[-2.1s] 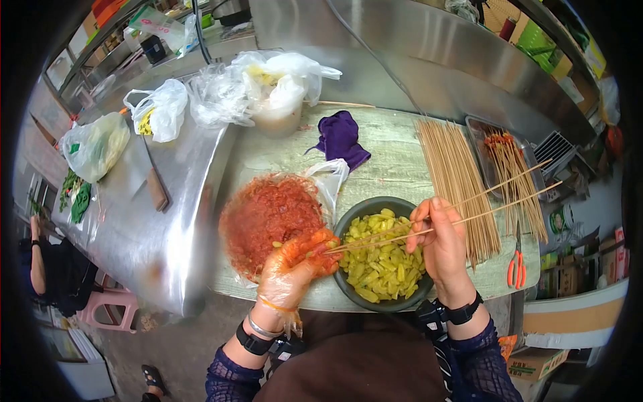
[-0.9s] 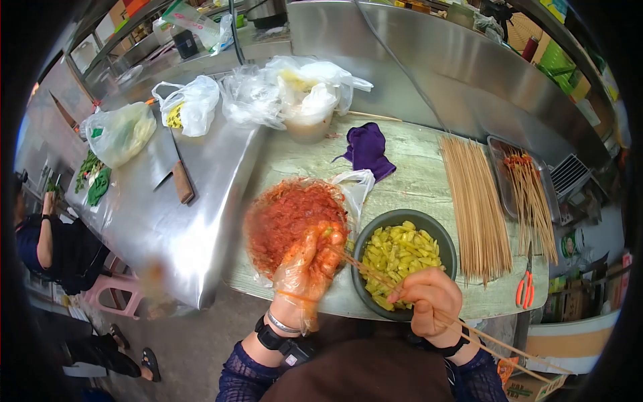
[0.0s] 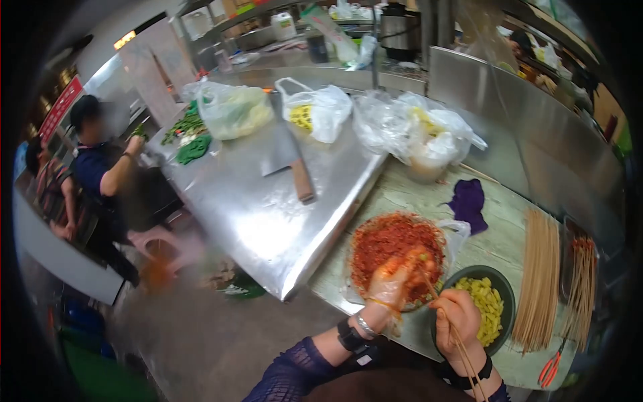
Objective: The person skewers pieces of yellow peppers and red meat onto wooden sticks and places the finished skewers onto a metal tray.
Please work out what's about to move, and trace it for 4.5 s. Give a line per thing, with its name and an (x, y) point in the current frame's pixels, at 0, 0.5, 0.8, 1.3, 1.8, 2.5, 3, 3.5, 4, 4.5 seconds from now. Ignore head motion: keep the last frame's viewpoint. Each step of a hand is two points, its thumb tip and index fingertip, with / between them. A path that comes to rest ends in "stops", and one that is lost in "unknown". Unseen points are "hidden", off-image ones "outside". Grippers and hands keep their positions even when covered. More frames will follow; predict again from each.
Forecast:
pair of wooden skewers: (452, 330) (464, 300) (497, 302) (587, 285) hidden hidden hidden hidden hidden hidden
pair of wooden skewers: hidden hidden hidden hidden hidden (565, 285) (557, 316) (541, 331) stops
left hand: (413, 259)/(420, 251) (404, 256)/(410, 243) (401, 258)/(395, 243) (384, 243)/(383, 230) (401, 252)/(401, 238) (404, 251)/(401, 238) (375, 238)/(375, 225) (409, 270)/(399, 266) (401, 254)/(406, 253) (406, 253)/(412, 255)
right hand: (437, 309)/(437, 304) (473, 303)/(467, 295) (530, 320)/(522, 322) (598, 306)/(595, 296) (547, 288)/(549, 287) (565, 283)/(562, 286) (560, 305)/(550, 308) (550, 323)/(537, 325) stops

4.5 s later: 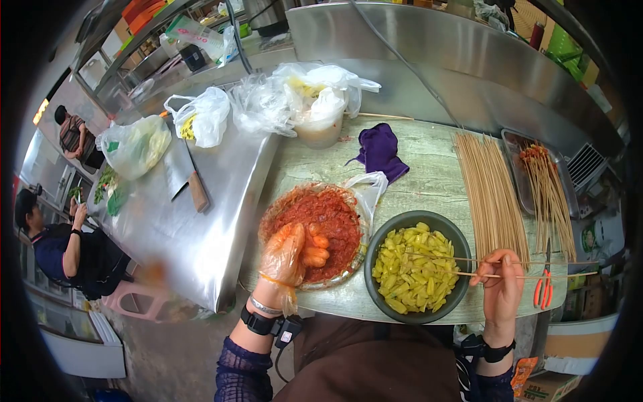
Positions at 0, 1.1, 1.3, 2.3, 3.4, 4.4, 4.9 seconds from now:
pair of wooden skewers: (498, 269) (511, 260) (504, 270) (466, 258) (437, 245) (428, 306) (420, 310)
left hand: (302, 231)/(313, 229) (329, 237)/(330, 230) (327, 236)/(329, 231) (344, 252)/(347, 237) (329, 248)/(334, 234) (314, 245)/(326, 229) (317, 237)/(323, 225)
right hand: (510, 256)/(493, 261) (461, 239)/(447, 248) (459, 243)/(445, 250) (479, 233)/(452, 246) (467, 215)/(443, 232) (414, 303)/(394, 294) (385, 291)/(378, 287)

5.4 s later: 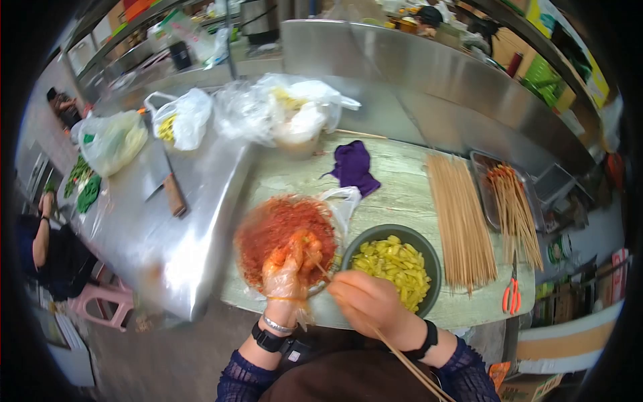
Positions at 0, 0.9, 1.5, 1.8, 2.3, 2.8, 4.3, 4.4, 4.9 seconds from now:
pair of wooden skewers: (374, 328) (516, 208) hidden hidden hidden hidden hidden hidden hidden
pair of wooden skewers: hidden hidden hidden (474, 220) (499, 235) (473, 265) (479, 275) stops
left hand: (298, 245)/(302, 235) (298, 244)/(290, 226) (283, 241)/(275, 226) (279, 241)/(272, 226) (225, 239)/(220, 223) (289, 246)/(287, 240) (289, 231)/(288, 220) (290, 240)/(289, 225) (300, 247)/(293, 221)
right hand: (337, 298)/(331, 290) (535, 213)/(530, 207) (463, 224)/(467, 223) (474, 220)/(473, 225) (513, 220)/(508, 218) (485, 255)/(481, 253) (484, 268)/(482, 265) (484, 269)/(479, 265) (470, 264)/(453, 266)

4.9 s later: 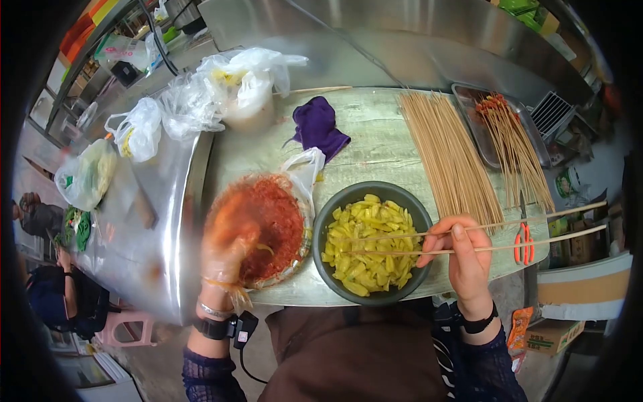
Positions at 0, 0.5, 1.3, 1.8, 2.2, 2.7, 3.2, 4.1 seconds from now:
pair of wooden skewers: (472, 238) (457, 240) (413, 296) (385, 191) (391, 190) (399, 185) (406, 267) (327, 313)
left hand: (254, 233)/(245, 205) (250, 223)/(250, 216) (275, 244)/(274, 225) (270, 249)/(273, 230) (267, 248)/(264, 221) (259, 240)/(278, 232) (235, 234)/(252, 217) (243, 234)/(250, 218)
right hand: (457, 226)/(436, 230) (421, 230)/(401, 242) (361, 280)/(349, 275) (387, 171)/(372, 185) (385, 172)/(370, 187) (380, 171)/(366, 186) (394, 259)/(371, 250) (297, 311)/(291, 301)

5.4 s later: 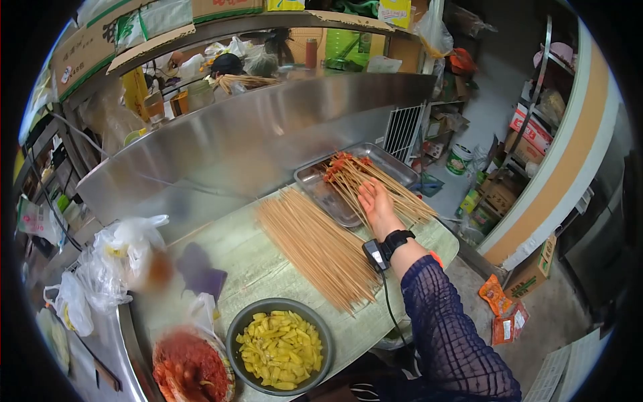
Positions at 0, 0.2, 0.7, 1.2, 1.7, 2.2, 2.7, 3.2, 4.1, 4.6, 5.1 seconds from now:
pair of wooden skewers: hidden hidden hidden (326, 234) (285, 315) (314, 323) (305, 333) (305, 336) (277, 349) (261, 354) (267, 347)
left hand: (174, 378)/(160, 364) (170, 377)/(166, 365) (173, 379)/(166, 366) (172, 377)/(164, 367) (178, 384)/(171, 378) (180, 375)/(181, 379) (176, 384)/(178, 377) (182, 386)/(174, 371) (173, 377)/(165, 368) (178, 374)/(183, 364) (181, 376)/(189, 364)
right hand: (377, 180)/(371, 178) (368, 189)/(360, 192) (327, 254)/(333, 255) (325, 235)/(325, 238) (276, 332)/(271, 332) (308, 327)/(303, 325) (280, 352)/(277, 350) (280, 351)/(276, 351) (253, 343)/(251, 355) (238, 351)/(235, 360) (241, 343)/(240, 352)

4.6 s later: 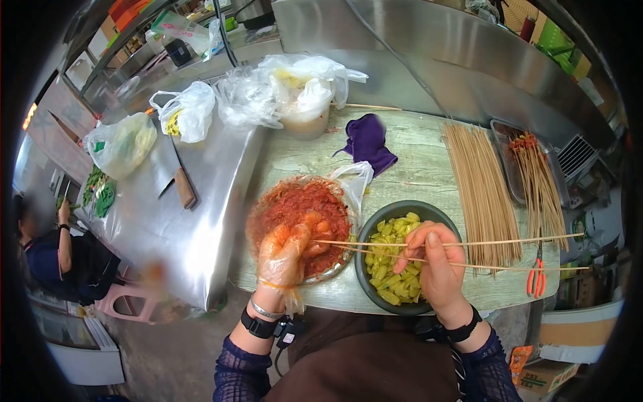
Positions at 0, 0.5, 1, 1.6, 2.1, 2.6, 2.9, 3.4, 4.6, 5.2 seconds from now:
pair of wooden skewers: (454, 254) (458, 251) (454, 233) (453, 229) (447, 324) (446, 326) (462, 259) (447, 248) (528, 235) (515, 230)
left hand: (301, 225)/(312, 217) (302, 229)/(319, 221) (297, 226)/(318, 221) (311, 234)/(324, 223) (309, 230)/(322, 224) (316, 234)/(324, 220) (318, 241)/(319, 223) (314, 235)/(313, 225) (325, 233)/(327, 224) (324, 229)/(337, 223)
right hand: (432, 236)/(413, 245) (435, 231)/(418, 240) (454, 211)/(431, 223) (430, 210)/(409, 228) (383, 297)/(380, 291) (378, 293)/(376, 286) (426, 243)/(407, 256) (407, 228)/(387, 241) (484, 216)/(465, 226) (502, 211)/(480, 223)

